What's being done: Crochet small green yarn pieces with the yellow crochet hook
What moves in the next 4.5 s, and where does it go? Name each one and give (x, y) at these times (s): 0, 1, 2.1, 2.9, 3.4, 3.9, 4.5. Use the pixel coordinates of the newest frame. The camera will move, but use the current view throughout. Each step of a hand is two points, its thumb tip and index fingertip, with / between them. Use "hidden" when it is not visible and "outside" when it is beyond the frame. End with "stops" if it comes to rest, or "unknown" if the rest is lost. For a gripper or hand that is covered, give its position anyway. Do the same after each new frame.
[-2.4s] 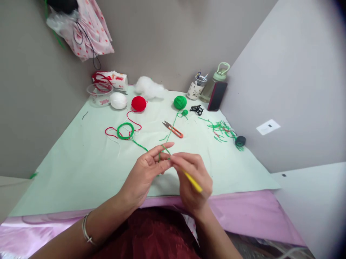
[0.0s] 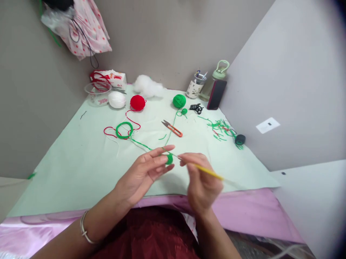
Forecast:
yellow crochet hook: (207, 170) (192, 194) (197, 176) (207, 158) (212, 171) (202, 183) (197, 181)
left hand: (171, 155)/(173, 148) (170, 155)/(166, 140) (174, 157)/(172, 143) (170, 161)/(173, 146) (167, 163)/(172, 147) (170, 157)/(173, 147) (171, 155)/(174, 147)
right hand: (187, 162)/(181, 158) (176, 172)/(168, 165) (178, 164)/(172, 158) (194, 156)/(184, 157) (188, 165)/(180, 162) (184, 169)/(176, 163) (180, 167)/(174, 160)

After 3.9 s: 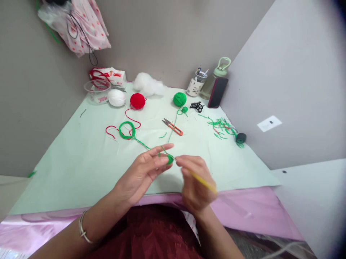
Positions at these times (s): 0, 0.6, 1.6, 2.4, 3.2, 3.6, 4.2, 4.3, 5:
yellow crochet hook: (203, 181) (197, 180) (210, 175) (196, 178) (210, 165) (205, 174) (189, 189) (210, 170) (207, 160)
left hand: (170, 155)/(173, 145) (171, 154)/(174, 146) (172, 160)/(173, 145) (173, 154)/(175, 145) (169, 160)/(174, 147) (170, 157)/(167, 139) (169, 157)/(172, 147) (166, 155)/(169, 146) (168, 156)/(169, 145)
right hand: (184, 168)/(176, 161) (180, 166)/(174, 158) (185, 168)/(177, 161) (181, 164)/(175, 158) (191, 161)/(180, 159) (182, 167)/(173, 162) (177, 171)/(170, 163) (190, 163)/(183, 158) (192, 158)/(184, 157)

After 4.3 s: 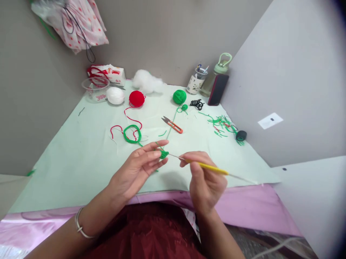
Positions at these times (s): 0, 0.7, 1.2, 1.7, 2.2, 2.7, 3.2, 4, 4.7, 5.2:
yellow crochet hook: (209, 168) (207, 158) (204, 154) (181, 192) (204, 163) (200, 159) (208, 155) (212, 161) (202, 169) (205, 159)
small green crochet piece with cord: (163, 154) (164, 155) (166, 159) (169, 158) (170, 157) (172, 160) (169, 159) (169, 158) (172, 159) (172, 161)
left hand: (165, 153)/(168, 144) (167, 154)/(168, 143) (169, 159)/(171, 144) (174, 158)/(172, 142) (175, 158)/(173, 141) (175, 160)/(176, 143) (172, 159)/(174, 145) (169, 155)/(171, 140) (175, 158)/(174, 143) (171, 158)/(174, 144)
right hand: (190, 161)/(182, 156) (191, 155)/(183, 155) (194, 153)/(183, 156) (174, 168)/(163, 163) (182, 158)/(174, 155) (185, 155)/(179, 154) (196, 154)/(186, 156) (196, 158)/(187, 158) (181, 161)/(173, 157) (191, 156)/(183, 156)

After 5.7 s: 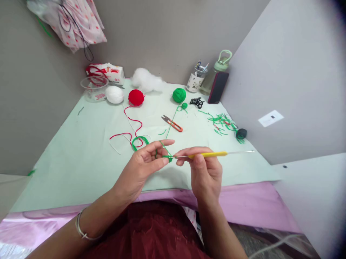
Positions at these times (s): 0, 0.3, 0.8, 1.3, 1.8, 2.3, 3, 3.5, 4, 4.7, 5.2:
yellow crochet hook: (209, 155) (213, 167) (198, 198) (182, 191) (205, 163) (205, 151) (203, 178) (207, 157) (205, 152) (215, 178) (186, 196)
right hand: (197, 154)/(185, 155) (189, 162)/(182, 159) (178, 171)/(171, 164) (175, 168)/(165, 161) (186, 158)/(176, 157) (196, 151)/(186, 154) (181, 162)/(173, 156) (189, 154)/(180, 155) (192, 151)/(182, 154) (187, 166)/(176, 165) (175, 169)/(166, 163)

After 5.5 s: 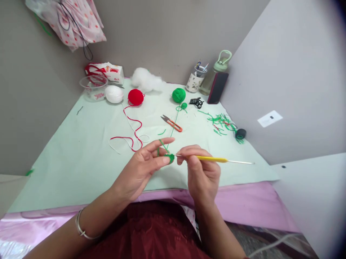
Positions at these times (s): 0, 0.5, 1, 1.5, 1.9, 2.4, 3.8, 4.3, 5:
yellow crochet hook: (209, 159) (213, 162) (206, 151) (183, 192) (204, 157) (212, 160) (210, 157) (206, 153) (182, 189)
small green crochet piece with cord: (170, 158) (165, 153) (169, 158) (168, 157) (169, 158) (165, 158) (163, 153) (165, 157) (167, 156)
left hand: (172, 156)/(172, 139) (167, 151)/(170, 142) (171, 158)/(173, 144) (170, 156)/(170, 141) (172, 158)/(172, 141) (169, 158)/(169, 140) (166, 152)/(168, 141) (168, 156)/(171, 141) (171, 155)/(170, 140)
right hand: (191, 154)/(182, 155) (189, 156)/(181, 153) (193, 151)/(183, 154) (175, 168)/(165, 163) (184, 153)/(175, 153) (193, 158)/(182, 158) (189, 154)/(183, 152) (189, 152)/(179, 154) (174, 165)/(163, 160)

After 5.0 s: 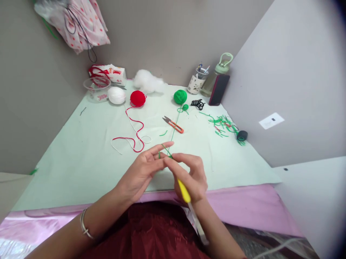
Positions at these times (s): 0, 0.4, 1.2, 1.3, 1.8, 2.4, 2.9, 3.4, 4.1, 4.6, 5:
yellow crochet hook: (184, 190) (202, 164) (204, 151) (205, 153) (180, 192) (185, 185) (202, 152) (199, 180) (185, 184) (202, 154) (207, 163)
right hand: (176, 166)/(166, 161) (181, 157)/(174, 156) (191, 150)/(182, 153) (192, 152)/(182, 155) (174, 166)/(163, 163) (173, 163)/(168, 157) (187, 150)/(180, 153) (176, 166)/(167, 161) (173, 163)/(165, 157) (185, 152)/(176, 152) (186, 160)/(174, 158)

